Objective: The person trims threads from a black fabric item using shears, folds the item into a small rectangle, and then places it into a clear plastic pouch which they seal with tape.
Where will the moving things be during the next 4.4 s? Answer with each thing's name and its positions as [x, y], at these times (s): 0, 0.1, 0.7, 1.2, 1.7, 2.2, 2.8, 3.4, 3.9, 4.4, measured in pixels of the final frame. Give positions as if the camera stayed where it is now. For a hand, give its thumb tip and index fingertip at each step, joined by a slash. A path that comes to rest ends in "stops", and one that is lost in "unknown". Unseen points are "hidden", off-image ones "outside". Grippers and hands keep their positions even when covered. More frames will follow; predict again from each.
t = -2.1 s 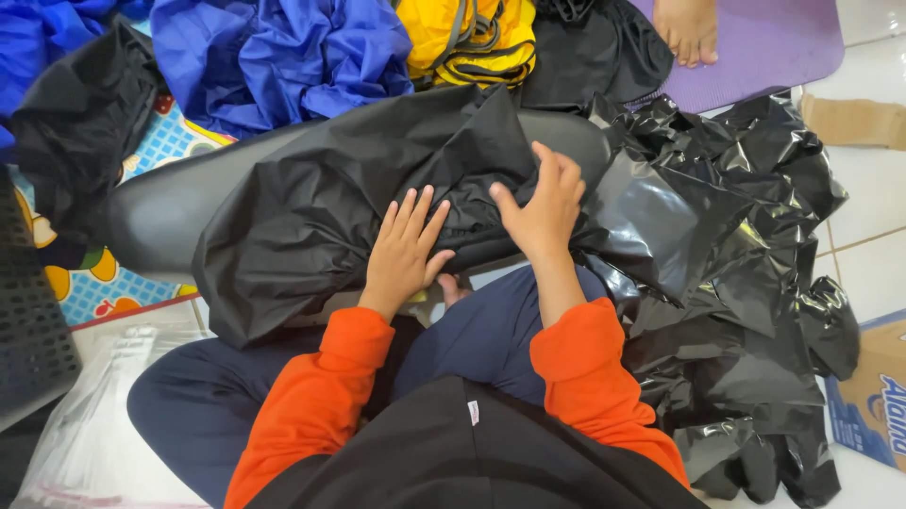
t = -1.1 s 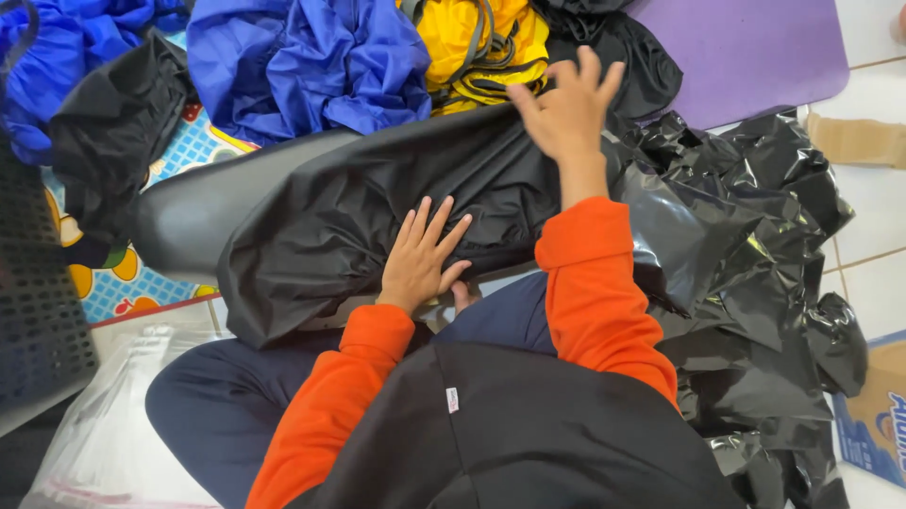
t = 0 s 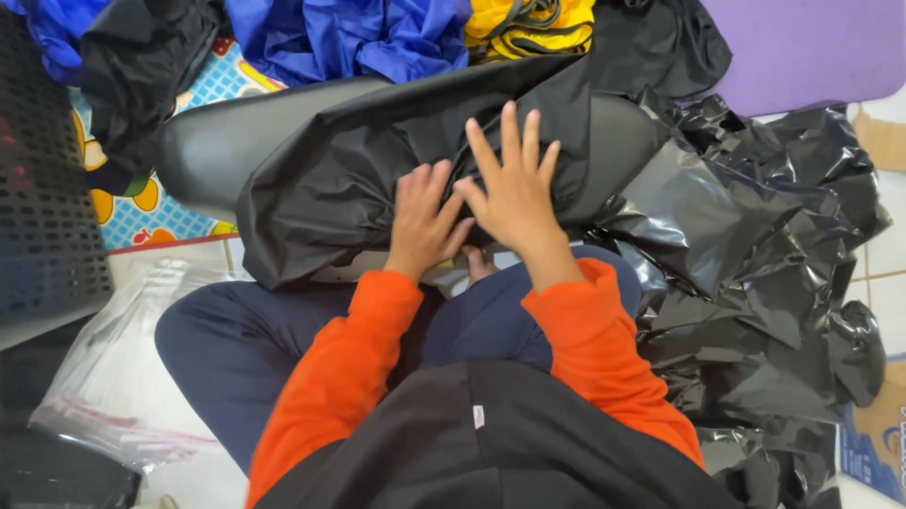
black fabric cover: [418, 163] [415, 161] [419, 167] [439, 148] [448, 147] [435, 150] [426, 147] [436, 153] [425, 144] [461, 137]
left hand: [467, 219]/[463, 183] [408, 222]/[396, 196] [290, 240]/[258, 206] [405, 147]/[374, 102] [364, 140]/[369, 118] [339, 195]/[317, 166] [306, 210]/[316, 208] [390, 163]/[361, 100] [352, 196]/[269, 169] [449, 207]/[428, 155]
right hand: [462, 188]/[474, 122] [443, 199]/[453, 137] [348, 222]/[340, 195] [449, 152]/[429, 142] [459, 197]/[460, 174] [456, 164]/[445, 155] [435, 199]/[429, 192] [417, 239]/[414, 216] [401, 206]/[404, 189] [463, 164]/[431, 162]

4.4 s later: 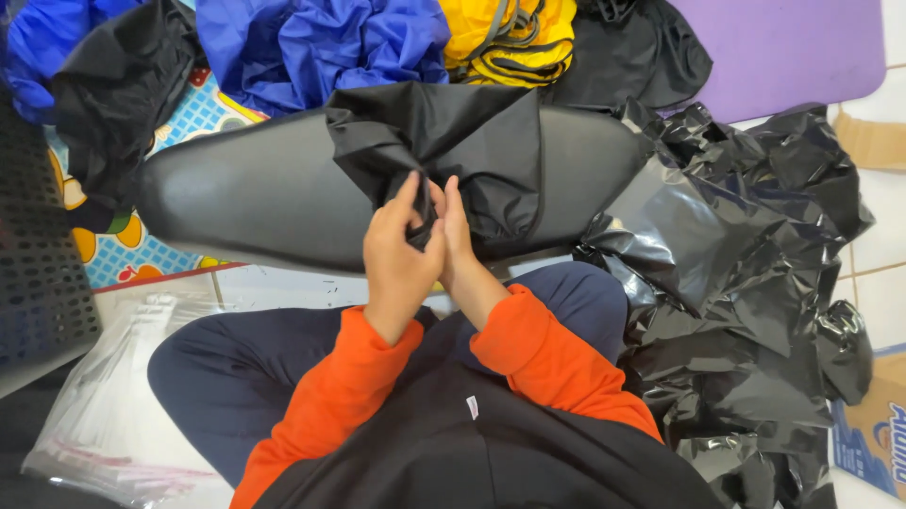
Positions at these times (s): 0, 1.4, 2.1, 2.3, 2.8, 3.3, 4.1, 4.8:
black fabric cover: [446, 158] [395, 178] [367, 193] [333, 195] [323, 187] [341, 195] [376, 203] [397, 185]
left hand: [436, 228]/[413, 179] [491, 234]/[471, 186] [394, 280]/[400, 272] [375, 272]/[378, 262] [321, 259]/[311, 249] [312, 268]/[313, 261] [327, 264]/[336, 220] [310, 178]/[312, 154]
right hand: [450, 183]/[419, 182] [464, 183]/[499, 129] [395, 227]/[399, 209] [406, 238]/[403, 196] [420, 293]/[420, 241] [386, 213]/[391, 203] [429, 256]/[409, 219] [457, 163]/[466, 183]

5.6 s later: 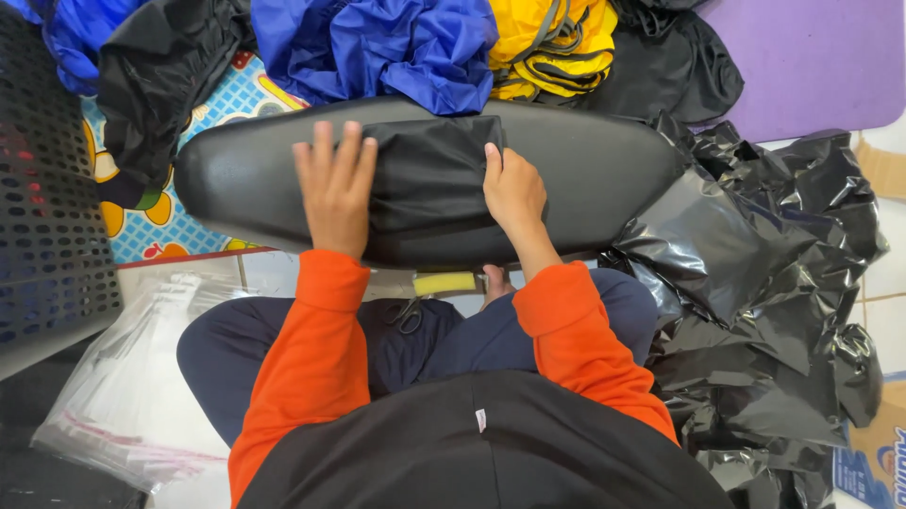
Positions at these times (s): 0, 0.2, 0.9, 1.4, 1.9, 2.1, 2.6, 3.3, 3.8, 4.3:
black fabric cover: [422, 177] [424, 170] [414, 169] [430, 163] [413, 173] [421, 174] [423, 164] [435, 179] [427, 196] [388, 217]
left hand: [366, 162]/[376, 139] [409, 189]/[388, 137] [404, 195]/[358, 138] [402, 188]/[370, 138] [372, 188]/[366, 143] [384, 214]/[395, 199] [380, 175]/[371, 213] [408, 161]/[405, 130] [409, 162]/[405, 165] [386, 237]/[356, 211]
right hand: [495, 146]/[499, 178] [489, 142]/[510, 119] [433, 173]/[448, 127] [442, 186]/[466, 189] [430, 184]/[423, 185] [449, 213]/[424, 200] [467, 174]/[457, 182] [468, 159]/[469, 196] [427, 176]/[442, 141] [406, 188]/[414, 173]

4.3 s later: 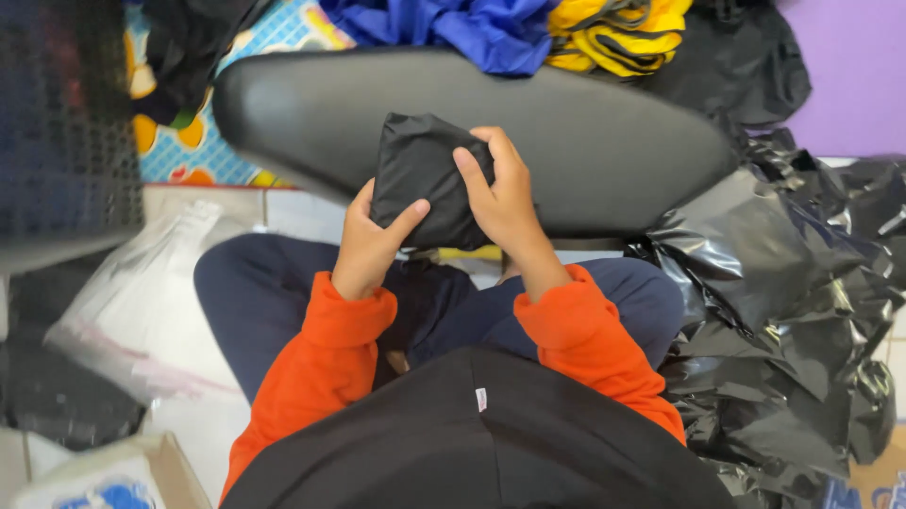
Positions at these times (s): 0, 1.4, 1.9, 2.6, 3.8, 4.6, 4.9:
black fabric cover: [432, 181] [450, 224] [511, 194] [603, 152] [563, 162] [508, 191] [490, 204]
clear plastic pouch: hidden [141, 293] [287, 100] [384, 98] [382, 110] [382, 117] [410, 101]
left hand: [426, 202]/[397, 170] [194, 296]/[185, 289] [260, 134]/[246, 119] [403, 140]/[380, 118] [432, 165]/[428, 167] [463, 175]/[454, 159] [444, 163]/[458, 139]
right hand: [458, 154]/[467, 140] [487, 215]/[477, 195] [557, 198]/[546, 173] [630, 157]/[619, 145] [589, 157]/[590, 149] [513, 183]/[533, 161] [498, 203]/[506, 169]

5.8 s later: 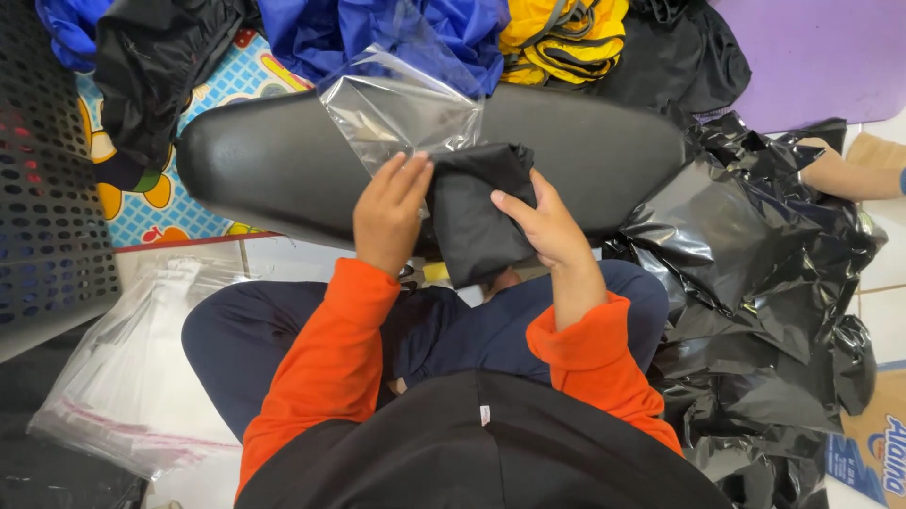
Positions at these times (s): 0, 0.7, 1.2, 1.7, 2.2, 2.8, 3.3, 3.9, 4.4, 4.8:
black fabric cover: [481, 212] [493, 184] [472, 179] [495, 173] [482, 168] [469, 182] [447, 174] [499, 139] [523, 127] [471, 145]
clear plastic pouch: [403, 106] [406, 100] [341, 108] [389, 111] [368, 123] [374, 112] [392, 127] [484, 78] [496, 89] [473, 124]
left hand: [418, 174]/[433, 166] [426, 196]/[453, 158] [410, 217]/[437, 164] [429, 205]/[455, 152] [445, 210]/[464, 145] [439, 153]/[440, 117] [470, 179]/[484, 180] [454, 183]/[435, 157] [487, 204]/[482, 204] [523, 208]/[532, 183]
right hand: [499, 196]/[501, 170] [507, 172]/[537, 148] [458, 204]/[491, 153] [477, 175]/[521, 154] [481, 171]/[504, 152] [461, 196]/[478, 165] [446, 206]/[457, 164] [504, 162]/[503, 149] [527, 154]/[518, 157] [493, 170]/[502, 146]

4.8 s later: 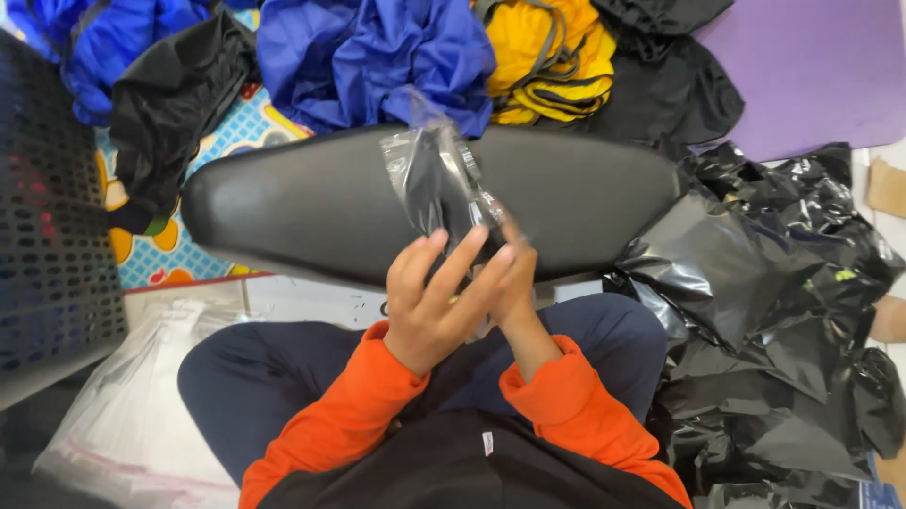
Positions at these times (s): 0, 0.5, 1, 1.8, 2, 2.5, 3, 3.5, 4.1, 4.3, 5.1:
black fabric cover: [453, 205] [445, 198] [483, 174] [445, 205] [458, 201] [457, 200] [432, 203] [430, 204] [432, 212] stops
clear plastic pouch: [450, 191] [447, 198] [487, 187] [462, 218] [465, 212] [473, 224] [444, 223] [443, 232] [440, 237] [440, 239] [451, 250]
left hand: [498, 274]/[505, 250] [530, 317]/[541, 308] [504, 300]/[509, 301] [538, 328]/[546, 316] [549, 340]/[563, 324] [449, 257]/[442, 245] [424, 221]/[419, 178] [389, 227]/[405, 201] [423, 281]/[415, 287] [420, 281]/[415, 288] [402, 287]/[409, 285]
right hand: [476, 228]/[484, 204] [443, 219]/[474, 221] [517, 200]/[480, 215] [447, 249]/[473, 228] [452, 220]/[476, 217] [465, 222]/[474, 250] [452, 230]/[456, 232] [523, 328]/[520, 333] [503, 240]/[507, 250] [508, 234]/[512, 249] [509, 255]/[517, 256]

